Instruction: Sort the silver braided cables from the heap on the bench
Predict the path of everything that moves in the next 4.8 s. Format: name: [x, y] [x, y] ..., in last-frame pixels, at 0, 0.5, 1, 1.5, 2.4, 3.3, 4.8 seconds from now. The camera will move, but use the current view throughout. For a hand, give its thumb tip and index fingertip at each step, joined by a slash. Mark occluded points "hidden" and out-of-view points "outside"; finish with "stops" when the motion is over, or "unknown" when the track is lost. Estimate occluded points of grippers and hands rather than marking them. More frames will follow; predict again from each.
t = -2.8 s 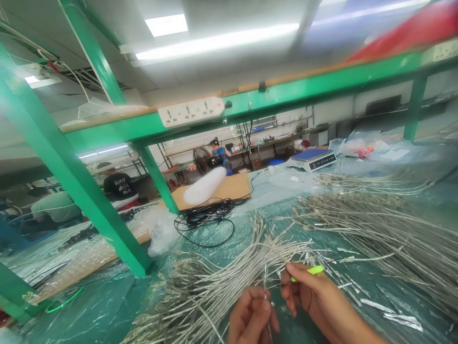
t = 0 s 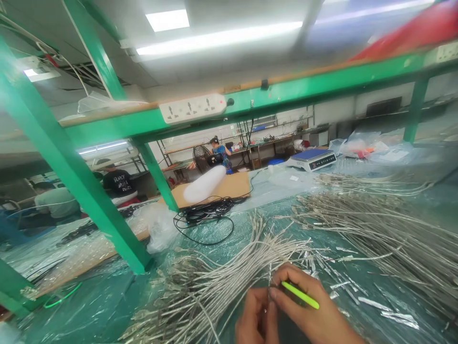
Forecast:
neon green tweezers: [295, 291] [300, 281] [311, 277] [310, 310] [309, 310] [312, 302] [313, 300]
silver braided cable: [268, 304] [264, 298] [254, 296] [257, 297] [260, 299] [262, 298] hidden
right hand: [271, 292]/[277, 296] [277, 278]/[286, 290] [286, 267]/[285, 275] [279, 298]/[272, 311] [279, 298]/[274, 314] [282, 288]/[276, 302] [283, 288]/[276, 302]

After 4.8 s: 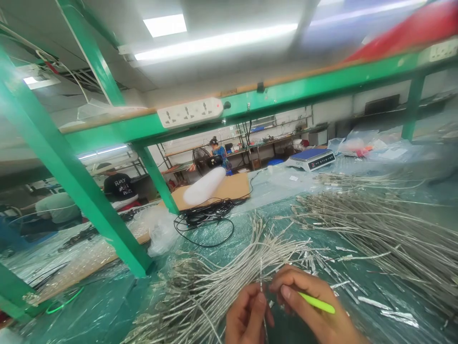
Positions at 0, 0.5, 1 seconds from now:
right hand: [282, 289]/[275, 303] [287, 288]/[284, 308] [284, 285]/[275, 299]

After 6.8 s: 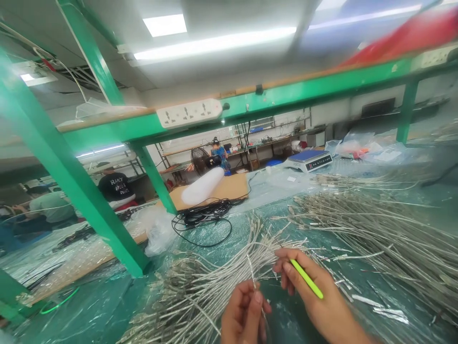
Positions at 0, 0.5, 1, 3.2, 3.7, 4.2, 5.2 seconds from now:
neon green tweezers: [304, 276] [309, 312] [306, 306] [298, 288] [301, 310] [303, 270] [293, 294]
silver braided cable: [256, 294] [256, 297] [258, 297] [272, 307] [261, 304] [254, 302] [267, 307]
left hand: [260, 293]/[261, 288] [262, 292]/[262, 292] [264, 293]/[265, 297] unknown
right hand: [285, 264]/[278, 259] [281, 303]/[270, 309] [280, 295]/[270, 303] [272, 293]/[276, 302] [271, 299]/[273, 311] [276, 267]/[282, 278] [268, 290]/[280, 313]

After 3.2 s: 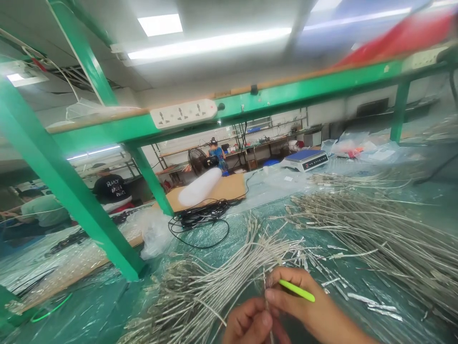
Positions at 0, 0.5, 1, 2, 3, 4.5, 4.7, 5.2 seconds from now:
neon green tweezers: [293, 289] [297, 312] [299, 270] [289, 295] [292, 281] [292, 311] [292, 305] [296, 288]
silver braided cable: [268, 309] [258, 306] [250, 304] [263, 309] [258, 303] [262, 318] [257, 319] [257, 300]
right hand: [267, 295]/[272, 304] [267, 301]/[269, 313] [272, 268]/[279, 279] [264, 292]/[276, 315] [267, 286]/[273, 293] [264, 306]/[273, 324] [264, 303]/[275, 318] [268, 284]/[278, 301]

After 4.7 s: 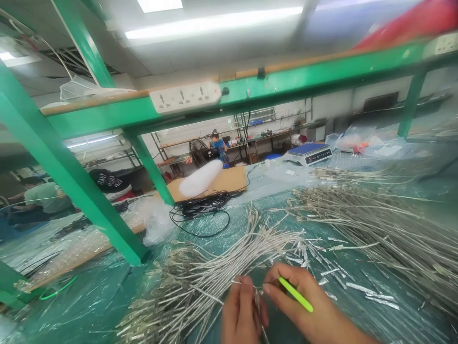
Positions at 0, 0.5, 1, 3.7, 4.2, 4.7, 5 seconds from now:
neon green tweezers: [293, 291] [297, 276] [294, 274] [295, 271] [295, 269] [295, 272] [294, 275]
silver braided cable: [257, 304] [257, 286] [252, 286] [266, 286] stops
left hand: [251, 277]/[256, 302] [261, 280]/[261, 280] [255, 276]/[252, 274] unknown
right hand: [264, 289]/[275, 303] [268, 272]/[278, 288] [269, 273]/[280, 290] [269, 274]/[282, 285] [270, 278]/[282, 286] [270, 276]/[281, 290] [269, 283]/[279, 295]

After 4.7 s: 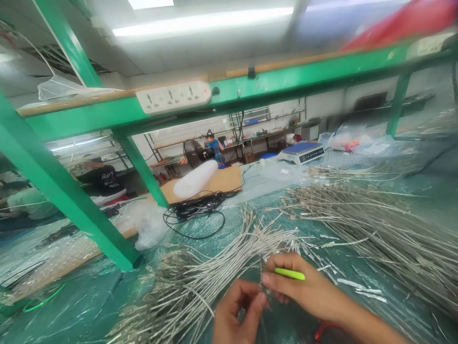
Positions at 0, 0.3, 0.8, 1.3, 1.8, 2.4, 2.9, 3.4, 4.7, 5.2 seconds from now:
neon green tweezers: [286, 272] [286, 275] [283, 273] [295, 252] [290, 269] [289, 269] [287, 278] [285, 289] [286, 281] [288, 275]
silver braided cable: [261, 289] [258, 288] [249, 289] [249, 291] [260, 288] [260, 287] [257, 287] [252, 291] [258, 294] [258, 293]
left hand: [265, 293]/[264, 301] [260, 288]/[260, 295] [250, 282]/[251, 286] [251, 281]/[250, 284] [264, 289]/[260, 293] [264, 290]/[264, 294] [259, 288]/[261, 289] [254, 283]/[252, 284] [266, 295]/[268, 312] [265, 295]/[269, 310]
right hand: [262, 277]/[273, 290] [261, 284]/[271, 296] [260, 279]/[268, 292] [273, 252]/[282, 263] [264, 272]/[269, 282] [265, 273]/[278, 281] [261, 292]/[264, 291] [262, 289]/[270, 301] [259, 288]/[269, 299] [261, 280]/[276, 291]

